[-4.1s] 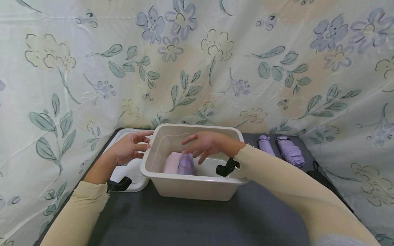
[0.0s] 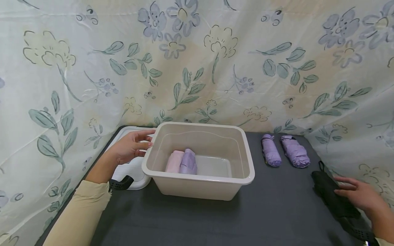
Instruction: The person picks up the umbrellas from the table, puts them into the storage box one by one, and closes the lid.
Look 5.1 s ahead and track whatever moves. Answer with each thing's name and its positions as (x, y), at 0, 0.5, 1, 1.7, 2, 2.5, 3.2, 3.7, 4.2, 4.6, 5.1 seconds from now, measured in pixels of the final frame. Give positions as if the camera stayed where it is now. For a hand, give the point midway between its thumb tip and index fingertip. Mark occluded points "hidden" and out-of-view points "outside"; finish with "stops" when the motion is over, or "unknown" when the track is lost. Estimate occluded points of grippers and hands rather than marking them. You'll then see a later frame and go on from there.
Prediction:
black folded umbrella: (334, 195) (333, 196) (331, 194) (329, 192) (328, 193) (323, 190) (312, 177) (304, 171) (297, 165) (291, 158) (284, 151)
right hand: (341, 187) (336, 187) (331, 185) (321, 188) (320, 188) (318, 182) (310, 170) (302, 165) (295, 159) (290, 153) (283, 145)

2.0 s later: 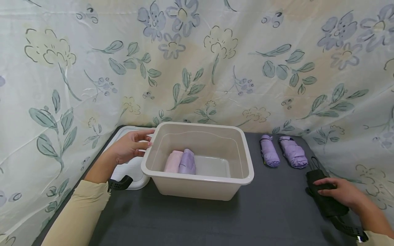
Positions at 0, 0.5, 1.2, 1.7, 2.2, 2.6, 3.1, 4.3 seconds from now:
black folded umbrella: (326, 193) (321, 190) (310, 178) (303, 172) (296, 166) (290, 160) (284, 153) (239, 144)
right hand: (317, 189) (316, 182) (308, 171) (300, 166) (294, 160) (289, 155) (282, 146) (237, 134)

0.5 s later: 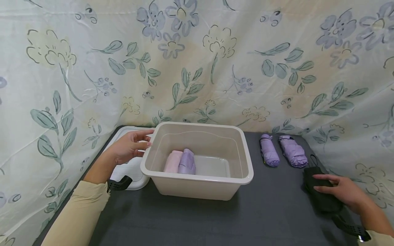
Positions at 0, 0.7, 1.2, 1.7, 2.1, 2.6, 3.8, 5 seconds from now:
black folded umbrella: (321, 189) (310, 177) (302, 171) (295, 165) (289, 159) (283, 151) (238, 142) (207, 149)
right hand: (316, 181) (307, 170) (300, 165) (293, 159) (288, 153) (281, 145) (236, 133) (204, 141)

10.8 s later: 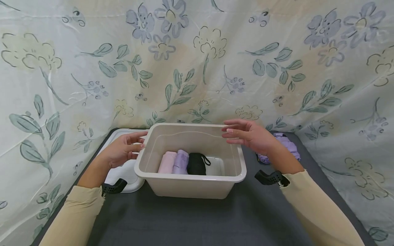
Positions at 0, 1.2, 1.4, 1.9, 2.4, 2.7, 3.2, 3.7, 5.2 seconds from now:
right hand: (227, 128) (286, 128) (288, 131) (290, 137) (290, 142) (289, 143) (287, 143) (285, 143) (284, 144)

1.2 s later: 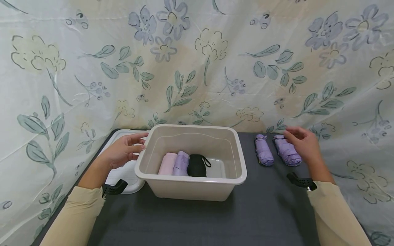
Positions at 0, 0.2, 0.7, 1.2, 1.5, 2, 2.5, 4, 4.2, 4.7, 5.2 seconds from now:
right hand: (288, 130) (289, 133) (291, 139) (291, 144) (290, 145) (288, 145) (286, 145) (285, 146) (285, 147) (284, 147) (281, 147)

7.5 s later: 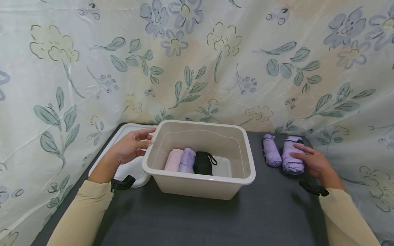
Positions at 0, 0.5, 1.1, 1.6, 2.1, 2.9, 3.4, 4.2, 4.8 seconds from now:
thick purple folded umbrella: (294, 155) (295, 152) (289, 149) (286, 146) (279, 144) (264, 140) (245, 140) (229, 143) (220, 148)
right hand: (293, 148) (295, 145) (291, 143) (288, 139) (281, 135) (263, 129) (244, 130) (226, 134) (216, 140)

